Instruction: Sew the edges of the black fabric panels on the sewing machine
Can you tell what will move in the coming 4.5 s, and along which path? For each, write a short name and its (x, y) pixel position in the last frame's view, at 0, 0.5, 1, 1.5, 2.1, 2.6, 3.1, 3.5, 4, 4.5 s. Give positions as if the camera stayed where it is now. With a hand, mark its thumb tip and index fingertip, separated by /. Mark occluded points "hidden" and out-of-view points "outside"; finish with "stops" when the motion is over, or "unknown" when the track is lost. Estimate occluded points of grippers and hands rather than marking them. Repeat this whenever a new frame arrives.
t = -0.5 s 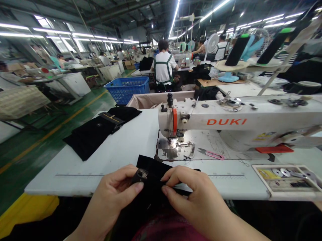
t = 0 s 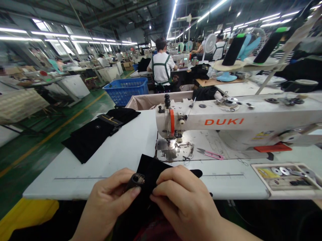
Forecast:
black fabric panel with zipper: (143, 202) (142, 204) (123, 212) (144, 163) (142, 153) (141, 153) (142, 154) (142, 154) (144, 153) (143, 151)
left hand: (141, 188)/(140, 189) (143, 184)/(143, 180) (143, 179)/(144, 180) (164, 138)/(162, 135) (164, 147)/(169, 144) (166, 151)/(170, 147) (166, 150)/(170, 147) (167, 151)/(171, 148) (168, 182)/(164, 156) (154, 173)/(152, 156)
right hand: (154, 193)/(155, 196) (158, 190)/(164, 191) (160, 196)/(141, 196) (163, 156)/(163, 158) (169, 152)/(168, 153) (170, 157)/(169, 159) (170, 156)/(169, 160) (170, 158)/(169, 161) (169, 170)/(165, 166) (173, 160)/(167, 156)

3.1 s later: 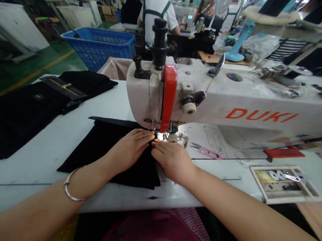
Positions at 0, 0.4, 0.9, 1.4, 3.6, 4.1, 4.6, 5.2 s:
black fabric panel with zipper: (111, 149) (111, 149) (113, 149) (108, 149) (111, 149) (117, 152) stops
metal swing-away seam guide: (180, 139) (180, 139) (180, 139) (180, 139) (173, 137) stops
left hand: (150, 144)/(156, 138) (150, 146)/(157, 140) (148, 188)/(145, 156) (125, 185)/(119, 166) (132, 164)/(143, 154) (117, 144)/(118, 152) (116, 147)/(115, 157) (137, 175)/(155, 161)
right hand: (155, 154)/(153, 157) (154, 155)/(153, 158) (151, 177)/(145, 170) (157, 165)/(150, 156) (171, 143)/(172, 140) (146, 185)/(142, 150) (152, 173)/(145, 171) (156, 192)/(159, 198)

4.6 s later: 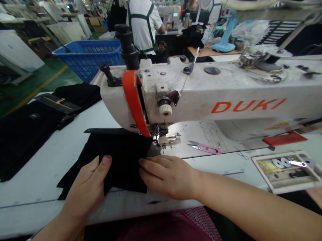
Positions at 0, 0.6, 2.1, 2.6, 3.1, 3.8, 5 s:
black fabric panel with zipper: (112, 162) (111, 161) (114, 154) (114, 155) (116, 152) (112, 156) (114, 152)
left hand: (111, 156)/(113, 166) (136, 181)/(153, 165) (139, 182)/(152, 179) (139, 177)/(147, 174) (129, 168)/(135, 166) (143, 175)/(151, 170) (146, 181)/(156, 178)
right hand: (149, 178)/(143, 176) (156, 196)/(160, 202) (159, 188)/(159, 193) (158, 189)/(158, 191) (154, 193)/(153, 181) (155, 186)/(151, 182) (162, 186)/(159, 188)

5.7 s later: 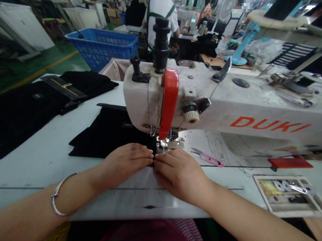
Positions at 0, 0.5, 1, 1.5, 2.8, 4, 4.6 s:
black fabric panel with zipper: (115, 134) (113, 121) (113, 119) (121, 193) (123, 191) (119, 200) (120, 205)
left hand: (147, 163)/(155, 162) (146, 139)/(153, 141) (149, 137)/(151, 134) (145, 151)/(150, 146) (144, 163)/(156, 156) outside outside
right hand: (158, 172)/(153, 167) (160, 156)/(156, 151) (159, 156)/(156, 151) (159, 155)/(154, 150) (159, 165)/(154, 166) outside outside

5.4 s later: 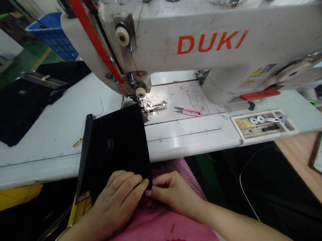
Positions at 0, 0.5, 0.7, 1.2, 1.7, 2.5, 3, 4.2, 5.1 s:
black fabric panel with zipper: (117, 153) (116, 152) (116, 152) (116, 147) (110, 134) (107, 108) (108, 107) (108, 107) (100, 94)
left hand: (135, 190)/(147, 183) (134, 189)/(148, 184) (136, 179)/(148, 167) (139, 152)/(150, 138) (139, 137)/(147, 127) (133, 130)/(141, 130) (135, 129)/(141, 128) (136, 130)/(143, 130) (133, 110)/(139, 114)
right hand: (143, 193)/(145, 202) (157, 188)/(150, 184) (156, 189)/(148, 187) (148, 178)/(145, 184) (143, 155)/(142, 162) (142, 135)/(139, 134) (145, 133)/(142, 134) (147, 132)/(142, 133) (145, 125)/(140, 117)

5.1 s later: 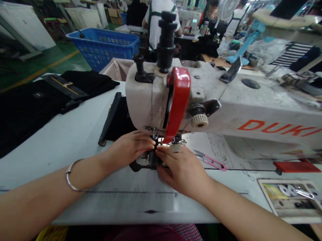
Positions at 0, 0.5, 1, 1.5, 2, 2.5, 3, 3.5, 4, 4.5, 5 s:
black fabric panel with zipper: (121, 122) (120, 117) (120, 118) (104, 146) (106, 186) (110, 185) (121, 193) (116, 190) (114, 182) (115, 179) (117, 182)
left hand: (151, 147)/(155, 148) (150, 138)/(154, 138) (150, 136)/(154, 136) (129, 152)/(134, 148) (133, 164)/(145, 158) (137, 155)/(147, 153) (150, 162)/(158, 161) (142, 163)/(158, 159) (148, 194)/(162, 180) (152, 230)/(160, 179) (157, 217)/(157, 187)
right hand: (160, 166)/(156, 155) (159, 161)/(155, 154) (159, 161)/(155, 155) (159, 163)/(153, 155) (160, 165)/(154, 161) (160, 170)/(151, 159) (161, 171)/(158, 167) (165, 183)/(161, 184) (164, 201)/(167, 205) (169, 205)/(167, 209) (168, 189)/(165, 190)

